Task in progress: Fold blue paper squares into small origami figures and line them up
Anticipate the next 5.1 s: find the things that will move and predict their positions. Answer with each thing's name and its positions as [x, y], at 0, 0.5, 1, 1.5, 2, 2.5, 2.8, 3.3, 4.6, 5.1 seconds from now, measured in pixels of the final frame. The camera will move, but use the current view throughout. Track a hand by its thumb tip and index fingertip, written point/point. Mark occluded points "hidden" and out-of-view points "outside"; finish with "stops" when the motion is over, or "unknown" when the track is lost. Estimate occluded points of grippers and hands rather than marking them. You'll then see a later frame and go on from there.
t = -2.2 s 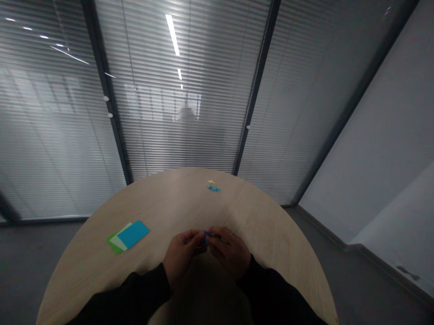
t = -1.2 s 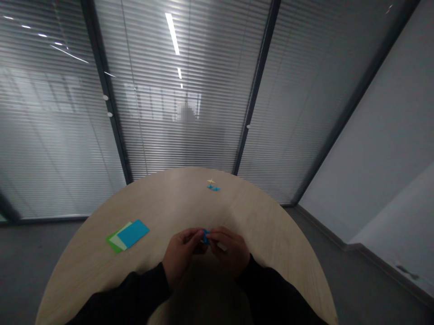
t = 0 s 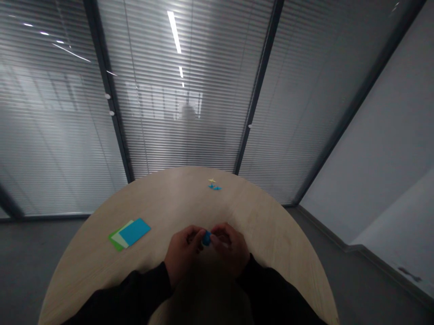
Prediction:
small blue folded origami paper: [207, 237] [206, 240] [207, 241] [211, 233] stops
right hand: [211, 236]/[211, 233] [206, 239]/[207, 244] [203, 242]/[205, 245] [210, 235]/[210, 228] [211, 237]/[208, 236] [212, 238]/[212, 236] [212, 234]/[213, 234] [212, 233]/[212, 232] [212, 232]/[211, 232] [213, 230]/[215, 228]

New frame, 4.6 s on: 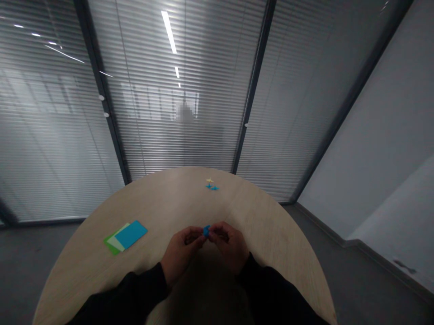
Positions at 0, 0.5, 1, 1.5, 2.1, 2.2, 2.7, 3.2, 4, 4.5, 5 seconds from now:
left hand: [209, 236]/[208, 234] [208, 235]/[208, 235] [208, 235]/[208, 245] [207, 235]/[211, 248] [209, 236]/[209, 249] [210, 238]/[210, 248] [211, 240]/[211, 248] [210, 242]/[211, 250] [207, 239]/[207, 250] [203, 238]/[203, 245] [203, 231]/[208, 240]
right hand: [210, 232]/[209, 233] [211, 230]/[212, 228] [208, 233]/[208, 238] [209, 231]/[210, 239] [209, 231]/[211, 239] [209, 231]/[212, 238] [208, 235]/[210, 243] [209, 234]/[212, 241] [208, 234]/[211, 241] [208, 233]/[207, 243] [211, 234]/[214, 232]

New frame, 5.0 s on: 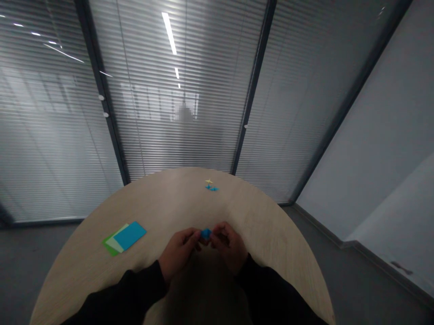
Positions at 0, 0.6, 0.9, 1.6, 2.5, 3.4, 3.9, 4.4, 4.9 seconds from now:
left hand: [203, 232]/[207, 241] [202, 230]/[209, 235] [202, 231]/[209, 236] [203, 231]/[210, 240] [204, 232]/[209, 238] [205, 234]/[211, 237] [206, 233]/[210, 237] [205, 235]/[211, 235] [209, 240]/[214, 235]
right hand: [211, 235]/[213, 233] [207, 239]/[206, 235] [210, 236]/[208, 237] [210, 238]/[207, 240] [209, 236]/[206, 238] [204, 239]/[206, 238] [205, 238]/[206, 238] [208, 237]/[206, 238] [212, 238]/[210, 241]

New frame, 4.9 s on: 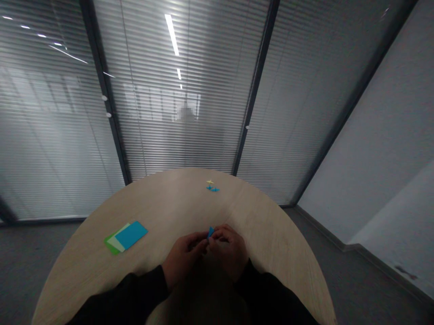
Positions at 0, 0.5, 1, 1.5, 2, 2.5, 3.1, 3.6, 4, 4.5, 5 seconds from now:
left hand: [210, 241]/[215, 236] [208, 242]/[211, 231] [206, 238]/[213, 238] [202, 234]/[208, 234] [205, 234]/[210, 234] [203, 242]/[206, 243] [205, 240]/[209, 243] [203, 242]/[208, 240] [203, 240]/[211, 232] [203, 240]/[210, 239] [202, 234]/[206, 233]
right hand: [213, 239]/[211, 242] [209, 238]/[209, 243] [208, 240]/[208, 245] [205, 241]/[207, 245] [207, 234]/[208, 232] [207, 239]/[209, 236] [210, 239]/[209, 234] [210, 242]/[208, 233] [208, 242]/[208, 232] [209, 241]/[207, 235] [206, 239]/[210, 235]

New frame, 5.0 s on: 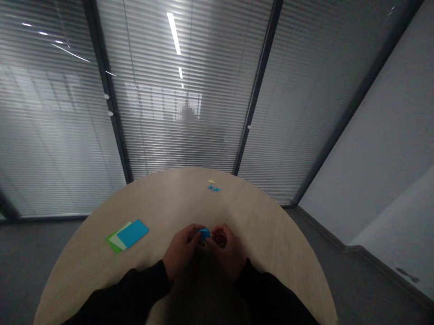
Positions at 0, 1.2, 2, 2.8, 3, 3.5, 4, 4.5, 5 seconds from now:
small blue folded origami paper: [204, 234] [205, 245] [207, 252] [206, 254] [207, 255] [206, 239] stops
left hand: [203, 233]/[208, 232] [208, 240]/[211, 239] [205, 246]/[211, 250] [204, 249]/[210, 253] [204, 250]/[210, 254] [207, 238]/[208, 235] stops
right hand: [207, 239]/[212, 234] [212, 245]/[203, 244] [209, 258]/[206, 257] [209, 263]/[205, 257] [211, 264]/[205, 256] [205, 245]/[209, 246] [210, 240]/[208, 237] [208, 243]/[206, 236] [207, 241]/[204, 236]

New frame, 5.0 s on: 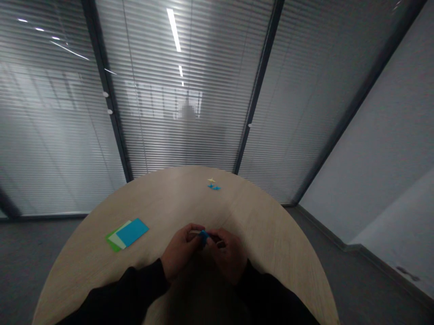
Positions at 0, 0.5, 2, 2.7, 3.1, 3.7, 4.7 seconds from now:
left hand: [206, 237]/[206, 232] [206, 235]/[207, 231] [209, 240]/[207, 239] [213, 241]/[212, 237] [209, 241]/[210, 236] [212, 249]/[210, 241] [210, 242]/[207, 239]

